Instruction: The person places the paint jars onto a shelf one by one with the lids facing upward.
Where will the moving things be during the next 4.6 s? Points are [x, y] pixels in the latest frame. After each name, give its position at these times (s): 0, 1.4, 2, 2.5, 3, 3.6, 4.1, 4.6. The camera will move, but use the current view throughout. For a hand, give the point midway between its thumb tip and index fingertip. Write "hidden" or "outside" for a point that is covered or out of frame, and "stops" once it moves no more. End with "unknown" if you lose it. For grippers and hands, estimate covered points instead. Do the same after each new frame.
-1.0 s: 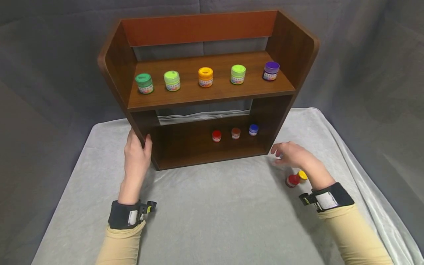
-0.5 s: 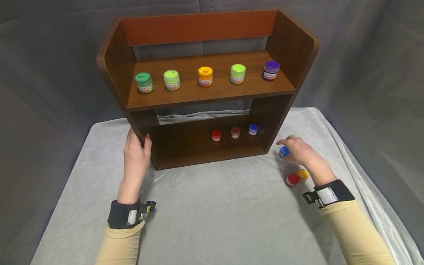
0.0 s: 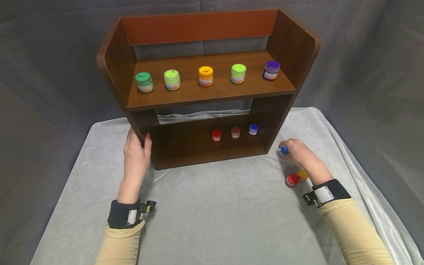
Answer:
small light blue paint jar: [284, 151] [283, 151] [280, 153] [280, 154] [279, 155] [271, 156] [260, 154] [249, 150]
right hand: [278, 151] [279, 151] [274, 153] [275, 154] [273, 154] [266, 156] [257, 154] [247, 149]

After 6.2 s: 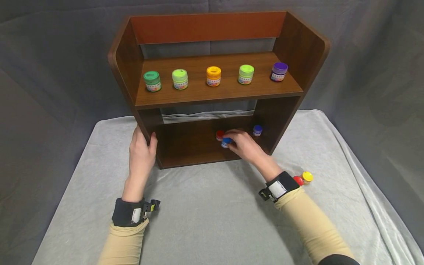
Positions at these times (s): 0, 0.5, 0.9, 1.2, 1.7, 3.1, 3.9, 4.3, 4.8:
small light blue paint jar: [226, 143] [218, 142] [214, 142] [211, 141] [207, 140] [203, 138] stops
right hand: [225, 140] [218, 140] [214, 140] [212, 140] [208, 139] [205, 138] [203, 137] [205, 134] [213, 135]

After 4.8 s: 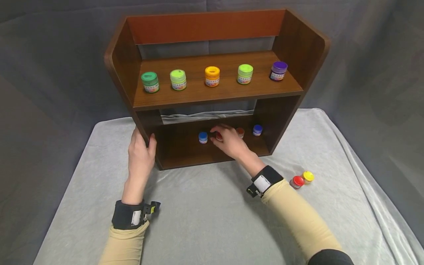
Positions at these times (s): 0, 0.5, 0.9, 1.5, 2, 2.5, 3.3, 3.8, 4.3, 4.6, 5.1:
small red paint jar: [297, 182] [297, 182] [297, 182] [297, 182] [293, 180] [293, 182] [287, 172] [282, 169] [278, 166] stops
right hand: [212, 135] [230, 147] [248, 156] [275, 169] [287, 179] [290, 180] [285, 170] [278, 167] [273, 166] stops

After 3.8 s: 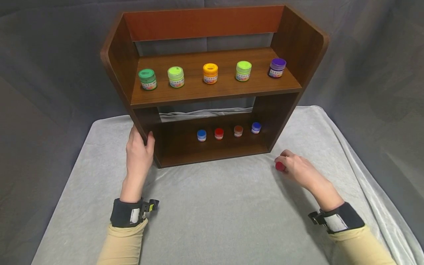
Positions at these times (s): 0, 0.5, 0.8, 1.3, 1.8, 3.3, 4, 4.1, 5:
small red paint jar: [280, 166] [277, 164] [275, 165] [275, 165] [275, 166] [256, 154] [244, 151] [241, 150] [220, 144]
right hand: [277, 165] [272, 164] [271, 164] [271, 164] [271, 166] [255, 153] [242, 149] [241, 148] [221, 141]

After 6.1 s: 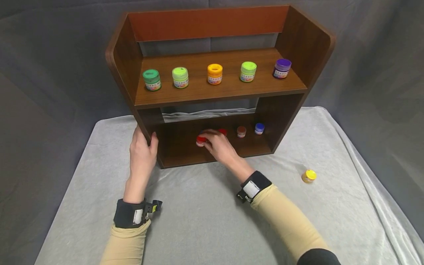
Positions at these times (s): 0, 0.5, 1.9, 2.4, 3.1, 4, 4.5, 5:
small red paint jar: [201, 141] [193, 140] [187, 139] stops
right hand: [203, 140] [195, 139] [189, 139] [188, 140] [188, 139] [190, 137] [198, 136] [219, 144]

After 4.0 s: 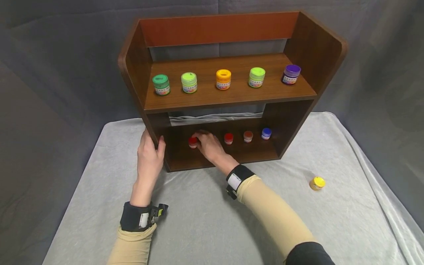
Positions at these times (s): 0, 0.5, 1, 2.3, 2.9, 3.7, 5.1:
small yellow paint jar: [317, 184] [317, 184] [317, 184] [317, 184] [316, 182] [296, 172] [257, 167]
right hand: [197, 140] [204, 140] [225, 148] [298, 174] [308, 182] [289, 171] [254, 169]

